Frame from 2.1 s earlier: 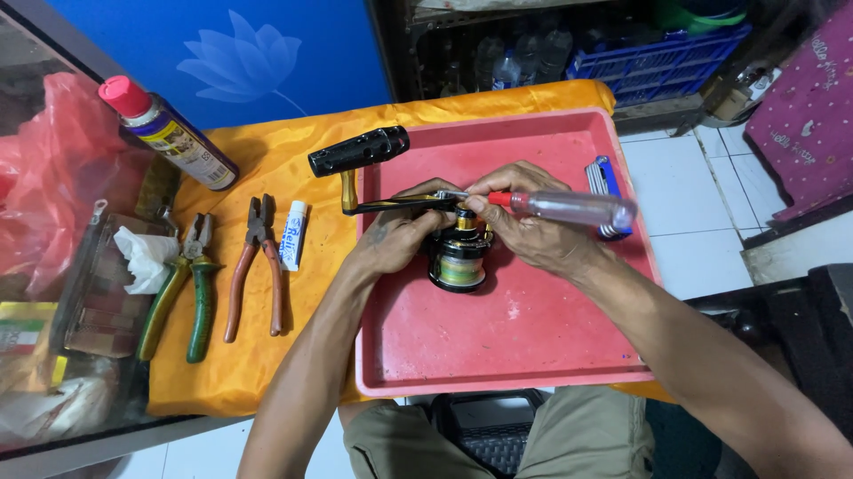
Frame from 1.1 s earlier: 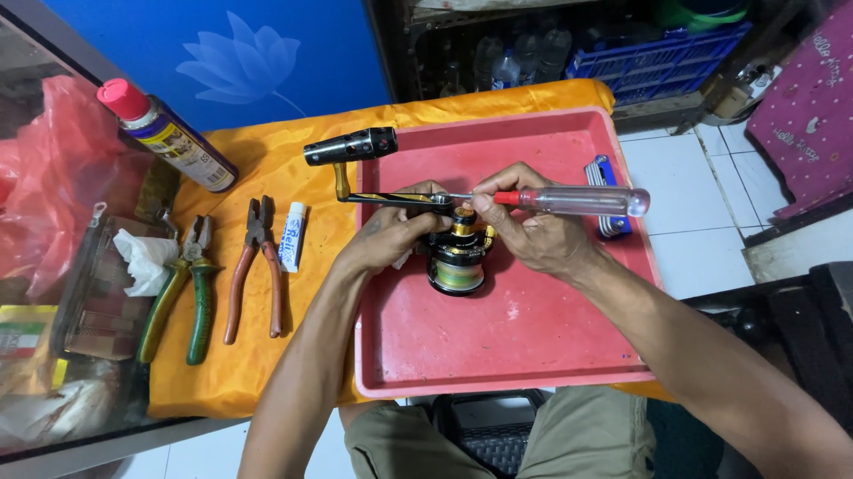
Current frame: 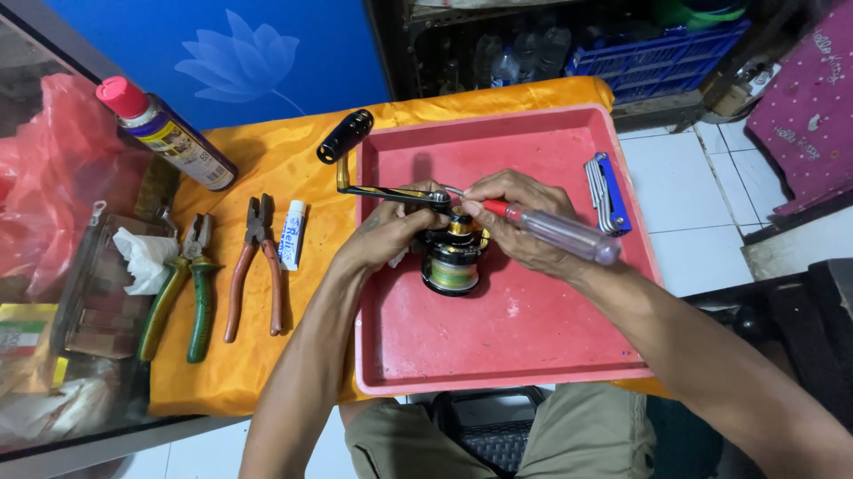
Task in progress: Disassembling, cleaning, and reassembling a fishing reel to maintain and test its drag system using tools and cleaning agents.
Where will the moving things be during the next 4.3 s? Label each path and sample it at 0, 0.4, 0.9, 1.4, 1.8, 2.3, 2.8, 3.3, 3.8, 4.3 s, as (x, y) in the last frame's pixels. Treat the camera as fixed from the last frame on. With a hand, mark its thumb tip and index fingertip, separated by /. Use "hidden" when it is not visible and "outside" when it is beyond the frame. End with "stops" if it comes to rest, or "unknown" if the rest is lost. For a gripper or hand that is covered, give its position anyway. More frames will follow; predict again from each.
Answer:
screwdriver with clear and red handle: (530, 221) (536, 209) (533, 217) (534, 218) (534, 214) (537, 210) stops

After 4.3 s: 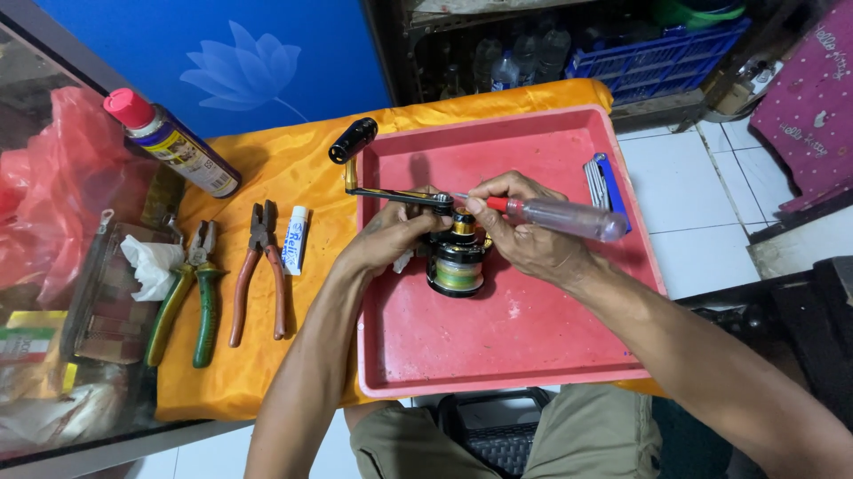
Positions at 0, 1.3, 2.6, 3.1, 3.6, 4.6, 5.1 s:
screwdriver with clear and red handle: (536, 212) (544, 207) (542, 207) (536, 214) (535, 212) (515, 160) (491, 192)
left hand: (456, 221)/(458, 213) (455, 226)/(462, 211) (436, 194)/(444, 203) (431, 196)/(443, 203) (434, 195)/(447, 204) (419, 199)/(426, 210) (428, 201)/(433, 205)
right hand: (465, 197)/(469, 194) (467, 202)/(470, 199) (465, 199)/(468, 194) (459, 204)/(461, 201) (462, 198)/(463, 195) (526, 201)/(529, 195) (508, 204)/(502, 193)

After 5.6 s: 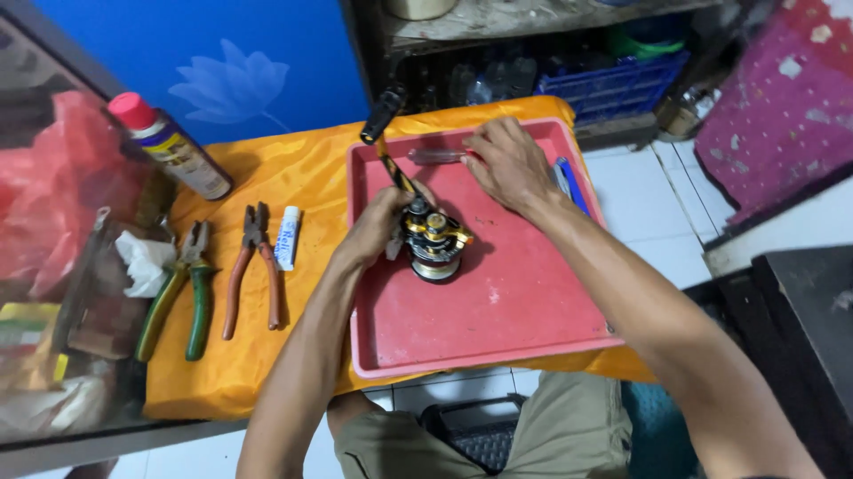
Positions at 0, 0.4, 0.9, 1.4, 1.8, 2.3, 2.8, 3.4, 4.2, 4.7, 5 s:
black and gold fishing reel: (432, 236) (430, 243) (432, 244) (435, 243) (439, 242) (414, 201) (428, 194) (419, 200) (425, 206) (427, 205) (419, 201)
small crumpled white tissue: (395, 245) (397, 244) (398, 245) (456, 183) (436, 202) (410, 218) (426, 222) (444, 211) (450, 230) (470, 212) (437, 221)
left hand: (418, 190)/(424, 208) (423, 198)/(432, 189) (417, 205)/(433, 162) (423, 206)/(438, 160) (448, 267)/(437, 183) (452, 234)/(423, 159) (438, 231)/(422, 175) (445, 221)/(413, 183) (451, 236)/(422, 192) (445, 217)/(412, 191) (450, 214)/(409, 190)
right hand: (470, 159)/(468, 146) (426, 202)/(441, 214) (405, 214)/(402, 211) (465, 164)/(463, 168) (446, 192)/(430, 184) (423, 225)/(412, 217) (427, 232)/(427, 218) (443, 205)/(436, 188) (439, 234)/(438, 218) (465, 202)/(461, 194) (443, 218)/(430, 206)

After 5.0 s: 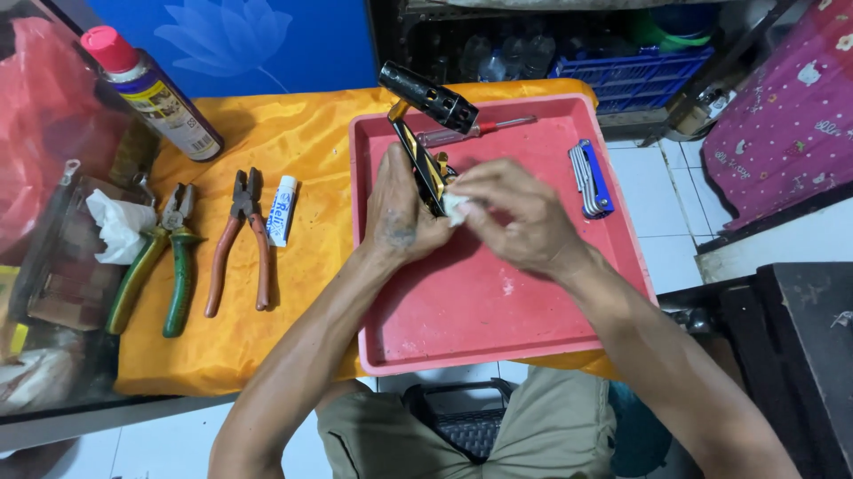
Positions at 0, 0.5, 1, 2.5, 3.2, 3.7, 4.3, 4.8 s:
black and gold fishing reel: (435, 184) (428, 183) (427, 179) (441, 184) (439, 186) (438, 186) (445, 218) (433, 186)
small crumpled white tissue: (456, 209) (468, 199) (448, 208) (445, 219) (493, 202) (519, 192) hidden hidden
left hand: (467, 200)/(425, 170) (459, 195)/(420, 167) (448, 203)/(423, 166) (469, 220)/(443, 183) (455, 206)/(423, 157) (454, 203)/(432, 160) (456, 208)/(436, 150) (452, 204)/(419, 155)
right hand: (463, 206)/(449, 191) (465, 198)/(451, 186) (446, 205)/(432, 187) (451, 249)/(439, 246) (483, 180)/(468, 172) (505, 163)/(486, 138) (315, 113)/(275, 87) (108, 101)/(126, 51)

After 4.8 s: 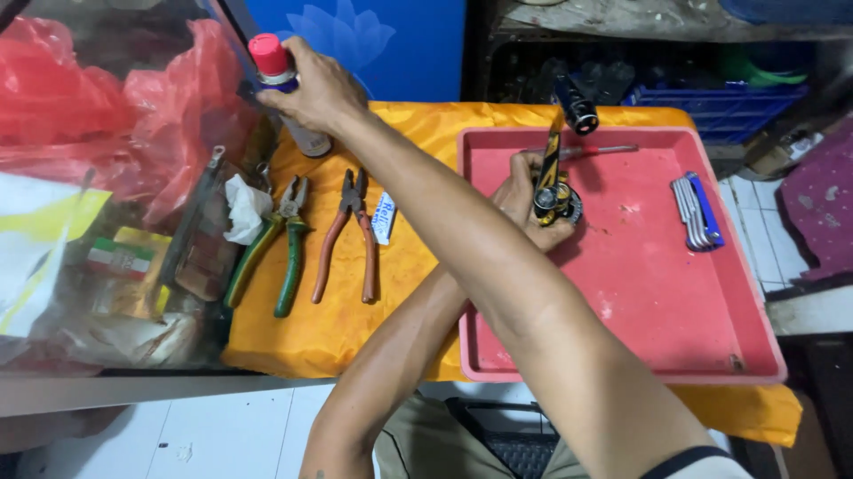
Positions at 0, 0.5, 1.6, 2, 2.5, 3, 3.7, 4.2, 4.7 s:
small crumpled white tissue: hidden hidden (674, 182) (697, 189) (745, 261) (788, 325) (826, 310) (837, 284) (832, 258)
lubricant spray can: (296, 110) (664, 197) (682, 254) (687, 253) (715, 271) (694, 264) stops
red spray can cap: (268, 53) (798, 107) (731, 205) (770, 211) outside (789, 303) (727, 331) stops
left hand: (573, 221)/(542, 170) (595, 234)/(553, 135) (576, 227)/(573, 146) stops
right hand: (258, 96)/(278, 53) (657, 166)/(727, 84) (685, 215)/(665, 194) (694, 219)/(713, 167) (790, 238)/(764, 192) (724, 326)/(738, 304) (836, 267)/(806, 256) (803, 247)/(783, 251) (806, 234)/(821, 251)

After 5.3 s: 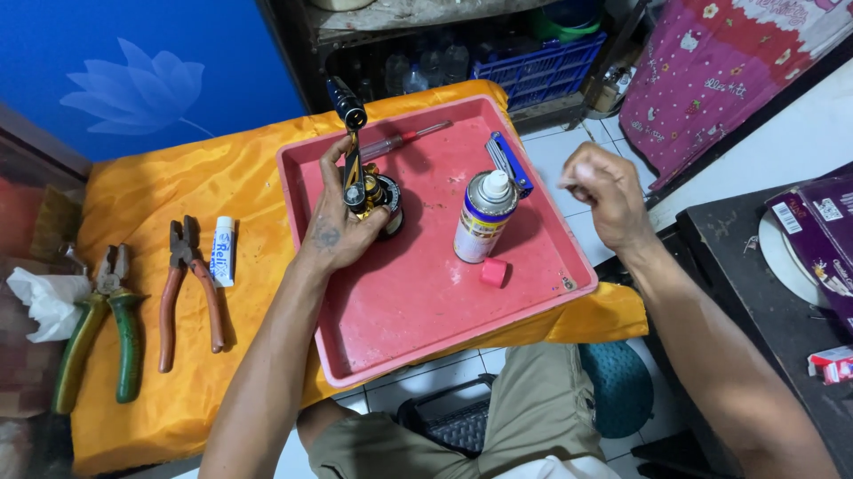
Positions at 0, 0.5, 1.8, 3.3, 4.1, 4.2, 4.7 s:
small crumpled white tissue: (576, 177) (540, 194) hidden hidden hidden hidden (439, 200)
lubricant spray can: (484, 218) (484, 218) (441, 198) (429, 225) (441, 137) stops
left hand: (386, 213)/(353, 141) (387, 212)/(353, 139) (395, 208)/(353, 138) (393, 212)/(351, 142) (397, 221)/(355, 145) (396, 221)/(353, 144) (403, 220)/(352, 139)
right hand: (577, 165)/(559, 182) (480, 257)/(536, 140) (418, 218)/(396, 167) (394, 233)/(360, 176) (422, 133)/(446, 78) (421, 139)/(442, 83) (390, 272)/(385, 205)

